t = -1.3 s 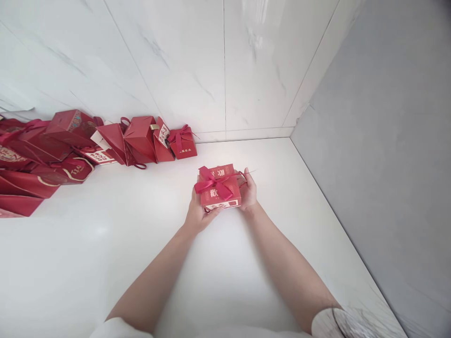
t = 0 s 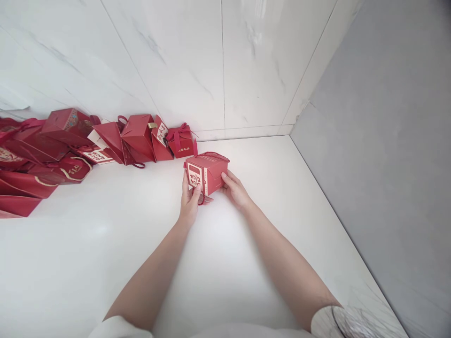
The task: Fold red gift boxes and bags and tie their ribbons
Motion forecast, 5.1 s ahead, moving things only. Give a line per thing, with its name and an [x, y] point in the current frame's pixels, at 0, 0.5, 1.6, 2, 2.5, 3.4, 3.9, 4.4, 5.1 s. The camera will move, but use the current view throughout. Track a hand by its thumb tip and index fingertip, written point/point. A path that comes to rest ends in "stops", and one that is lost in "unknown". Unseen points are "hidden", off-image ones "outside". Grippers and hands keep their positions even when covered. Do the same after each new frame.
left hand: [201, 184]/[185, 170] [204, 184]/[191, 172] [203, 187]/[202, 180] stops

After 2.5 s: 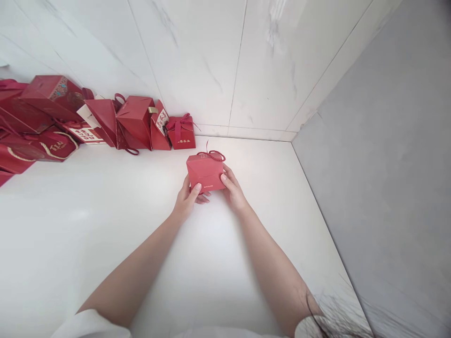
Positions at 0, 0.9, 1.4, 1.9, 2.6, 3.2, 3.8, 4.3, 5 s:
red double-happiness gift box with bow and cord handles: [206, 173] [206, 173] [206, 173] [206, 172] [204, 172] [214, 167] [213, 173] [217, 187] [212, 181]
left hand: [200, 183]/[198, 173] [200, 182]/[198, 174] [199, 182]/[198, 173] [199, 182]/[197, 173] [196, 181]/[198, 174] [194, 181]/[193, 167] [189, 184]/[197, 169] [206, 200]/[188, 166] [215, 200]/[191, 166]
right hand: [222, 174]/[218, 163] [221, 174]/[218, 163] [221, 174]/[218, 164] [221, 174]/[218, 164] [220, 174]/[218, 164] [233, 166]/[218, 164] [235, 168]/[224, 160] [234, 169]/[225, 159] [250, 165]/[231, 170]

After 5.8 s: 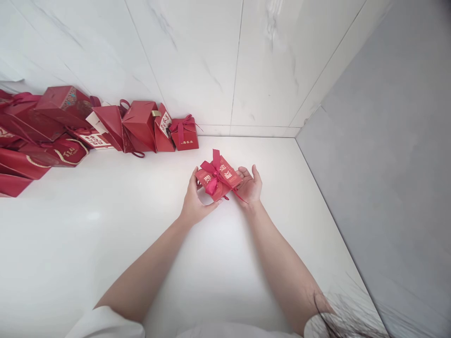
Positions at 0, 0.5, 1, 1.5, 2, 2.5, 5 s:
red double-happiness gift box with bow and cord handles: [218, 178] [218, 177] [217, 177] [217, 176] [217, 176] [217, 175] [205, 184]
left hand: [222, 201]/[199, 167] [222, 200]/[201, 168] [221, 199]/[201, 168] [222, 198]/[201, 168] [222, 199]/[202, 169] [222, 199]/[203, 169] [182, 180]/[206, 177]
right hand: [253, 165]/[243, 170] [251, 166]/[242, 169] [250, 166]/[240, 167] [246, 165]/[239, 167] [245, 164]/[239, 167] [245, 164]/[239, 168] [242, 167]/[236, 169]

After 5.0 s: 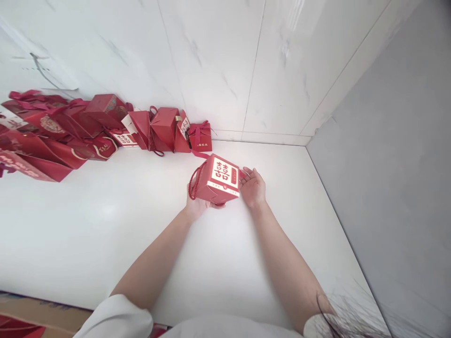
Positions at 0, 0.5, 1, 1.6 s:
red double-happiness gift box with bow and cord handles: [218, 180] [180, 219] [169, 254] [174, 257]
left hand: [198, 175]/[219, 175] [161, 231]/[164, 199] [148, 268]/[151, 224] [172, 276]/[179, 233]

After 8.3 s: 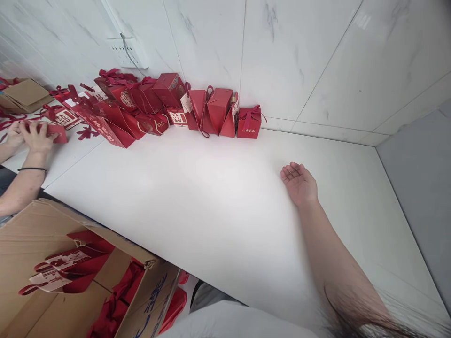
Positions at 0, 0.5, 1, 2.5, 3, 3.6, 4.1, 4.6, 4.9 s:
small square red gift box with ribbon bow: [249, 123] [249, 123] [249, 123] [249, 123] [250, 118] [264, 161] [268, 178] [273, 171] [274, 170]
twisted red gift box with cartoon couple picture: [230, 116] [230, 116] [230, 116] [233, 110] [246, 113] stops
right hand: [301, 163]/[295, 165] [300, 163]/[294, 165] [298, 161]/[292, 164] [295, 155]/[289, 158] [294, 155]/[289, 157] [315, 154]/[302, 152] [307, 162]/[287, 153] [312, 161]/[305, 149] [287, 166]/[285, 160]

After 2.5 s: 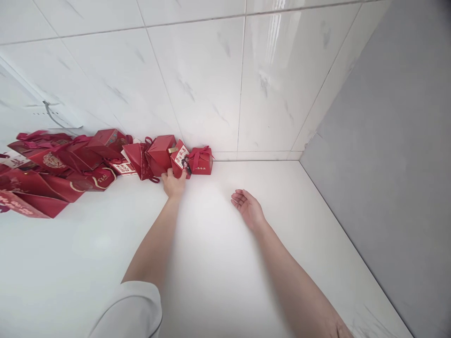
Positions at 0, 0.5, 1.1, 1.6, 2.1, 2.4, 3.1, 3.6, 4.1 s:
small square red gift box with ribbon bow: [202, 161] [202, 159] [223, 196] [229, 215] [232, 205] [232, 204] [230, 202] [224, 203] [228, 200]
left hand: [184, 170]/[175, 170] [210, 165]/[193, 152] [225, 214]/[201, 183] [217, 212]/[210, 204] [216, 198]/[216, 204] [214, 201]/[215, 211] [217, 205]/[216, 213] [229, 227]/[231, 236] [212, 203]/[210, 201]
right hand: [242, 189]/[239, 192] [242, 189]/[238, 192] [256, 186]/[248, 185] [246, 200]/[232, 191] [252, 195]/[246, 184] [235, 204]/[232, 198] [235, 201]/[231, 195] [234, 203]/[228, 195] [253, 189]/[249, 181]

